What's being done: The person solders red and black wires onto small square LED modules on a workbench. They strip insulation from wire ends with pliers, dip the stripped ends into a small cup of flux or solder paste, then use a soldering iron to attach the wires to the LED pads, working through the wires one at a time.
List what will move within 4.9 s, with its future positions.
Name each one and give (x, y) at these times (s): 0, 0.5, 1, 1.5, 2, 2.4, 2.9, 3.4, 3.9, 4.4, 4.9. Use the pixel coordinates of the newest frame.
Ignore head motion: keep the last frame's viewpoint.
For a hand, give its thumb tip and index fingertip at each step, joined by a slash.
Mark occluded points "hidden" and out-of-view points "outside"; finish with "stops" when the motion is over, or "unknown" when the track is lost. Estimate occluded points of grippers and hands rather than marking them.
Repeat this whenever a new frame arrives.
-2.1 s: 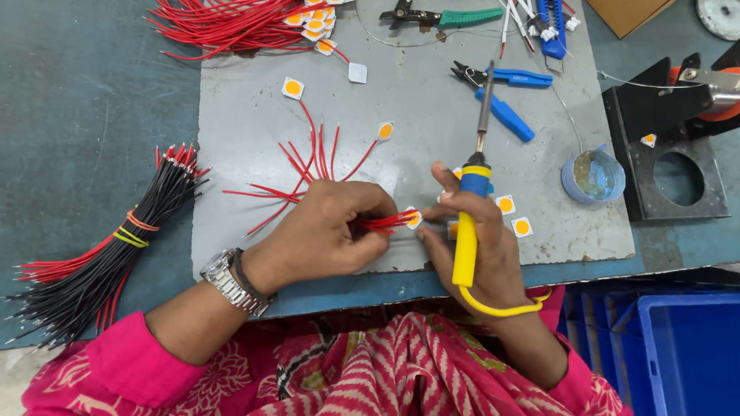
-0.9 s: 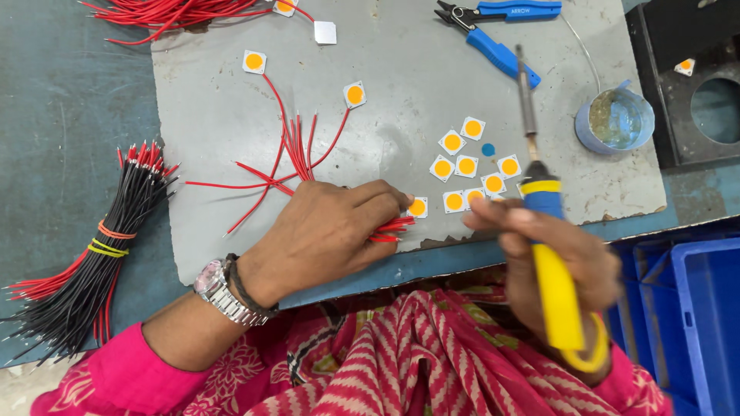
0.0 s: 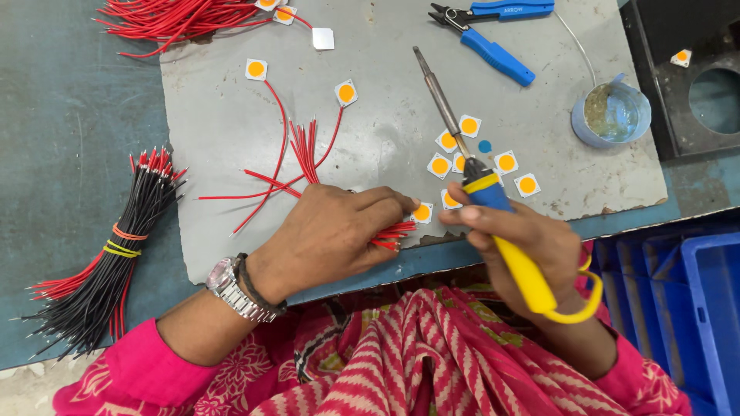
yellow and blue soldering iron: (488, 196) (464, 199) (639, 209) (627, 229) (582, 246) (574, 251) (583, 255) (582, 253) (589, 192) (507, 168) (482, 163)
small bunch of red wires: (326, 199) (325, 199) (326, 198) (328, 207) (327, 206) (327, 206) (330, 206) (330, 206) (313, 188) (320, 199) (324, 206)
square LED module with red wire: (256, 69) (256, 69) (256, 69) (256, 69) (256, 69) (256, 69) (256, 69) (256, 69) (237, 73) (210, 89) (210, 89)
square LED module with red wire: (346, 92) (346, 92) (346, 92) (346, 92) (346, 92) (346, 92) (346, 92) (346, 92) (330, 96) (288, 86) (287, 82)
square LED module: (422, 213) (421, 214) (421, 213) (423, 211) (423, 211) (423, 211) (423, 211) (423, 211) (399, 147) (396, 125) (396, 125)
square LED module: (450, 199) (450, 199) (450, 199) (450, 199) (450, 199) (450, 199) (450, 199) (450, 199) (450, 199) (434, 210) (432, 204)
left hand: (391, 245)/(402, 214) (392, 249)/(404, 212) (400, 246)/(402, 212) (402, 249)/(401, 219) (404, 246)/(404, 215) (403, 244)/(402, 216) (400, 245)/(404, 213) (402, 243)/(401, 219) (381, 201)/(372, 184) (382, 209)/(387, 194) (380, 234)/(381, 219)
right hand: (472, 225)/(468, 210) (457, 227)/(447, 215) (666, 265)/(692, 208) (676, 253)/(663, 228) (591, 240)/(594, 232) (571, 241)/(577, 234) (560, 243)/(568, 230) (569, 237)/(577, 224) (581, 225)/(577, 209) (452, 218)/(472, 177) (436, 216)/(449, 183)

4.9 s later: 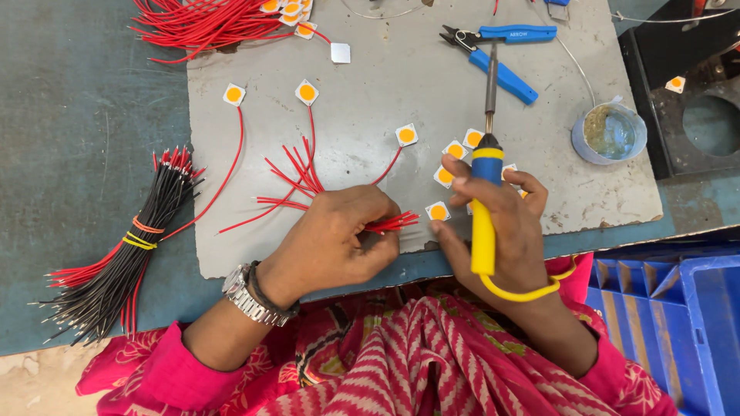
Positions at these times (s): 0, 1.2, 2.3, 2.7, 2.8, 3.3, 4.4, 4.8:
yellow and blue soldering iron: (487, 173) (615, 213) (574, 265) (597, 248) (586, 246) (572, 251) (523, 149) (483, 174)
small bunch of red wires: (335, 208) (336, 210) (336, 212) (335, 211) (335, 211) (335, 211) (307, 192) (309, 190)
square LED module with red wire: (306, 92) (306, 92) (306, 92) (306, 92) (306, 92) (306, 92) (224, 108) (226, 107)
square LED module: (406, 135) (406, 135) (406, 135) (406, 135) (406, 135) (406, 135) (379, 146) (383, 147)
square LED module: (437, 211) (428, 220) (425, 220) (425, 220) (425, 220) (425, 220) (396, 137) (407, 144)
square LED module: (444, 176) (444, 176) (444, 176) (444, 176) (444, 176) (444, 176) (444, 176) (424, 215)
left hand: (388, 237)/(389, 222) (399, 251)/(410, 219) (400, 246)/(406, 219) (403, 248)/(404, 221) (403, 248)/(404, 222) (404, 247)/(406, 222) (366, 181)/(361, 169) (370, 181)/(360, 187)
right hand: (441, 223)/(455, 190) (654, 269)/(643, 226) (607, 257)/(593, 247) (661, 248)/(631, 248) (651, 247)/(625, 248) (612, 241)/(598, 237) (494, 183)/(498, 159) (434, 224)/(450, 199)

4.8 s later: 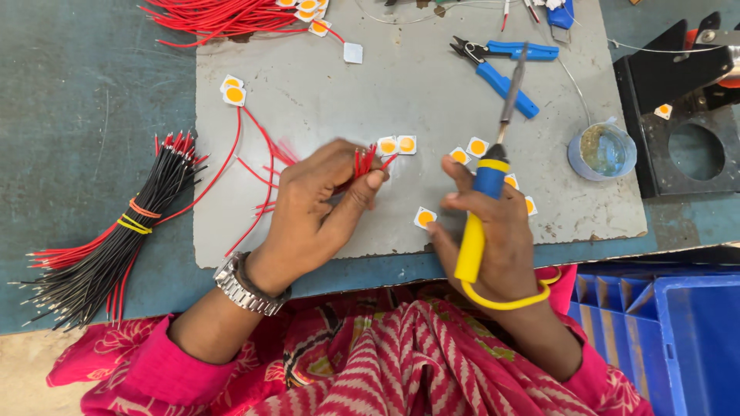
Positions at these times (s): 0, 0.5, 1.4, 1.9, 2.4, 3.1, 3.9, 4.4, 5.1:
yellow and blue soldering iron: (488, 179) (470, 189) (536, 209) (710, 230) (698, 248) (688, 236) (640, 249) (577, 263) (569, 262)
small bunch of red wires: (318, 183) (338, 201) (341, 210) stops
left hand: (379, 178)/(368, 184) (388, 233)/(388, 217) (400, 249)/(411, 218) (399, 249)/(406, 221) (401, 245)/(407, 221) (399, 250)/(407, 221) (401, 250)/(409, 219) (406, 249)/(407, 218) (409, 249)/(408, 219)
right hand: (435, 226)/(455, 201) (425, 232)/(448, 209) (505, 229)/(512, 214) (737, 286)/(738, 253) (737, 284)/(724, 264) (724, 279)/(709, 264) (672, 271)/(660, 252) (586, 263)/(579, 243) (557, 256)/(556, 240)

